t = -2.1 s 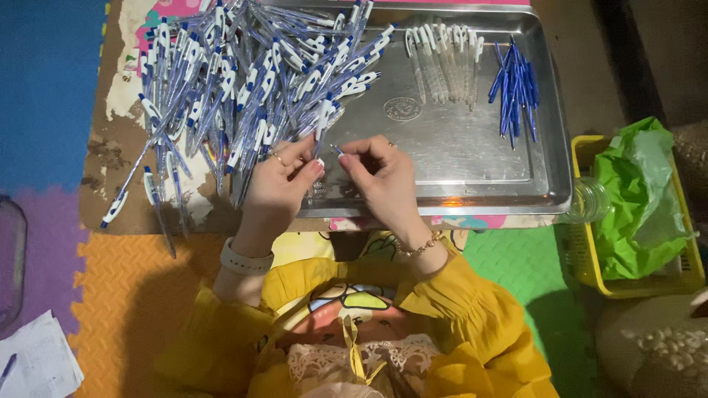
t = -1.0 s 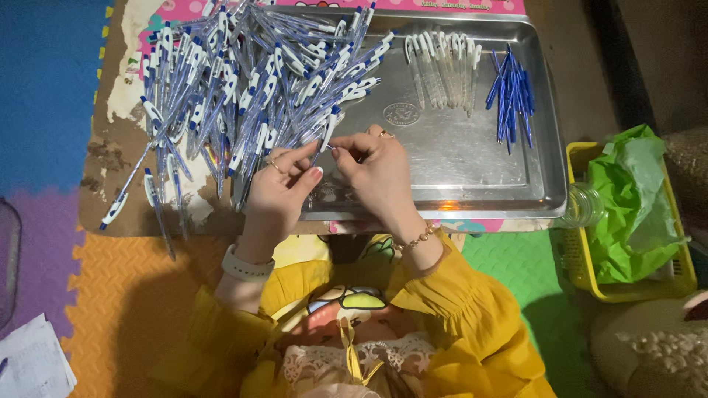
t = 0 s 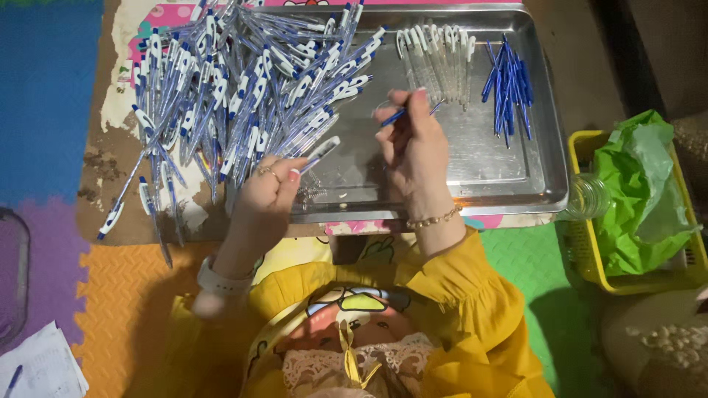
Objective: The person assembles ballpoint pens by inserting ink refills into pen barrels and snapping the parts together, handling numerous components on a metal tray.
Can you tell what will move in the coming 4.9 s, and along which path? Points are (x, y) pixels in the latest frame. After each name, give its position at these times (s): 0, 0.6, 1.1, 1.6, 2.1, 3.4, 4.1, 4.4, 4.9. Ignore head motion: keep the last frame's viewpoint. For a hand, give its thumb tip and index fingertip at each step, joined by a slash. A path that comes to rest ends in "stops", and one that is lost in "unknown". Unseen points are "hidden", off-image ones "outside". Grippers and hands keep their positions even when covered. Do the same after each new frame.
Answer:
clear pen with white clip: (313, 158) (317, 142) (263, 149) (312, 178) (307, 185) hidden hidden hidden hidden
blue ink refill: (392, 118) (363, 144) (332, 153) (348, 151) (513, 88) hidden hidden hidden hidden
thin blue poking rod: (435, 108) (380, 141) (372, 144) (388, 143) hidden hidden hidden (358, 164) (355, 159)
left hand: (293, 175)/(306, 165) (310, 140)/(309, 129) (271, 159)/(270, 142) (317, 177)/(313, 172) (303, 179)/(297, 172) (329, 209)/(337, 197) (289, 170)/(276, 166) (290, 180)/(279, 168) (306, 164)/(280, 124)
right hand: (424, 92)/(395, 96) (345, 150)/(338, 144) (340, 153)/(339, 155) (353, 138)/(351, 141) (494, 91)/(498, 107) (479, 90)/(492, 91) (467, 104)/(471, 104) (354, 166)/(345, 148) (340, 165)/(346, 158)

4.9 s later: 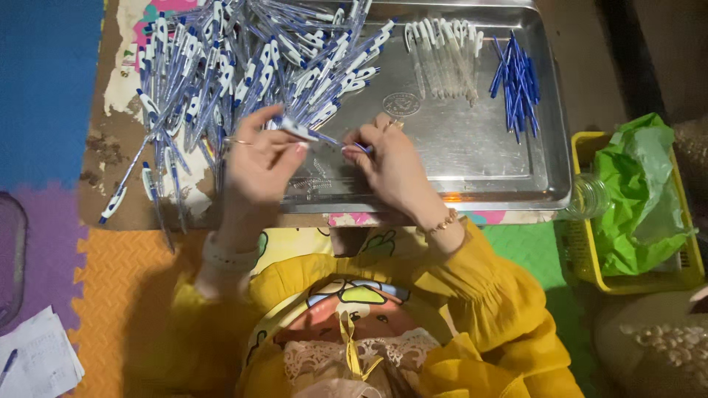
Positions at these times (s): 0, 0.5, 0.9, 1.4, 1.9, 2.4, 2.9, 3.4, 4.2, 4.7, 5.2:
clear pen with white clip: (311, 134) (320, 141) (326, 143) (332, 143) (329, 141) (323, 167) (341, 151) (276, 147) (296, 158) (319, 163) (363, 147)
blue ink refill: hidden hidden hidden hidden hidden (396, 119) (358, 160) (356, 146) (486, 105) (535, 95) hidden
thin blue poking rod: (358, 148) (345, 147) (334, 151) (338, 156) (372, 145) (438, 105) (386, 136) (407, 143) (520, 111) (465, 145) (409, 179)
left hand: (310, 151)/(284, 108) (332, 159)/(329, 125) (335, 165)/(334, 128) (339, 165)/(333, 133) (322, 160)/(328, 131) (314, 182)/(330, 153) (328, 139)/(331, 142) (260, 144)/(261, 139) (290, 162)/(295, 147) (312, 176)/(315, 158) (377, 161)/(374, 144)
right hand: (344, 153)/(349, 147) (351, 149)/(354, 148) (343, 154)/(340, 150) (346, 152)/(342, 147) (352, 145)/(347, 136) (435, 93)/(402, 98) (363, 134)/(345, 143) (373, 147)/(377, 157) (492, 104)/(482, 99) (528, 68)/(548, 95) (387, 181)/(378, 170)

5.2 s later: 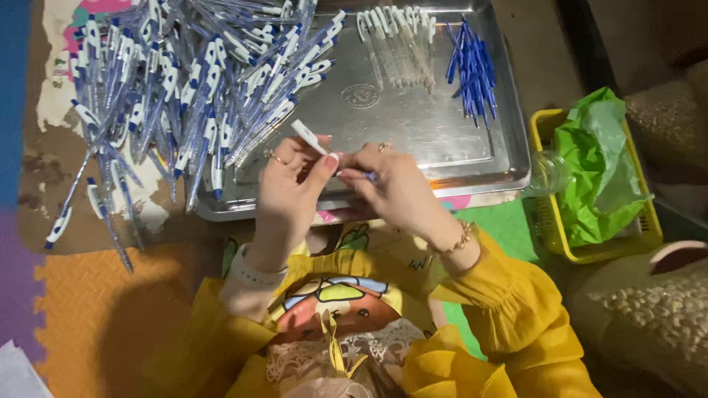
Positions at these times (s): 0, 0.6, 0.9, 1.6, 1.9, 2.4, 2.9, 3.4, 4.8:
clear pen with white clip: hidden hidden hidden (284, 116) (300, 160) (288, 163) (296, 163) (293, 165) (282, 159)
thin blue poking rod: (370, 176) hidden hidden (335, 137) (328, 148) (315, 168) (306, 167) (305, 169) (356, 140)
left hand: (333, 160)/(330, 144) (314, 185)/(322, 178) (309, 184)/(316, 178) (251, 143)/(244, 142) (285, 192)/(274, 184) (278, 183)/(297, 173) (281, 186)/(292, 172) (281, 191)/(286, 173) (252, 176)/(270, 172)
right hand: (347, 179)/(337, 169) (442, 63)/(439, 64) (446, 54)/(446, 60) (339, 142)/(340, 136) (327, 133)/(328, 126) (314, 171)/(317, 160) (307, 169)/(308, 163) (309, 169)/(307, 165) (316, 135)/(306, 132)

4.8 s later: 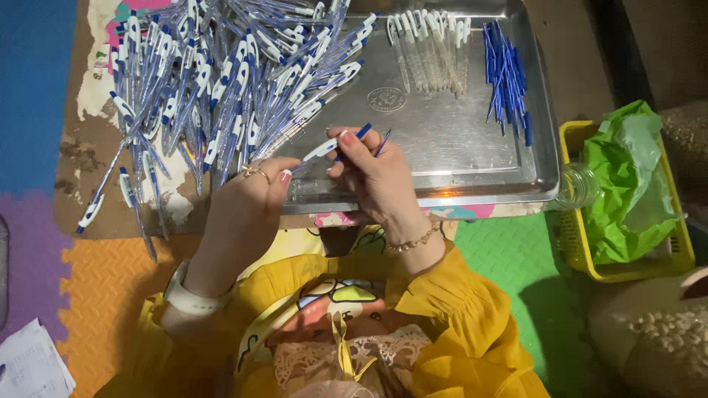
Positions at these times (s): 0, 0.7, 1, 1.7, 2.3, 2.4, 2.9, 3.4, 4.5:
clear pen with white clip: (309, 158) (303, 147) (277, 150) (303, 154) (381, 116) (422, 88) (473, 56) (469, 61) (469, 61)
blue ink refill: (354, 138) (341, 145) (443, 101) hidden hidden hidden hidden hidden hidden
thin blue poking rod: (383, 143) (388, 142) (387, 140) (386, 136) (394, 144) (433, 117) hidden hidden (350, 153)
left hand: (279, 173)/(296, 170) (299, 177)/(297, 174) (275, 171)/(268, 169) (295, 133)/(258, 175) (333, 166)/(349, 131) (355, 185)/(363, 142) (300, 194)/(307, 171) (348, 201)/(354, 181) (306, 127)/(301, 123)
right hand: (343, 136)/(334, 133) (352, 130)/(345, 135) (428, 99)/(427, 106) (358, 136)/(345, 145) (359, 129)/(364, 151) (404, 95)/(388, 101) (478, 51)/(478, 58) (468, 125)/(478, 122) (354, 156)/(358, 154)

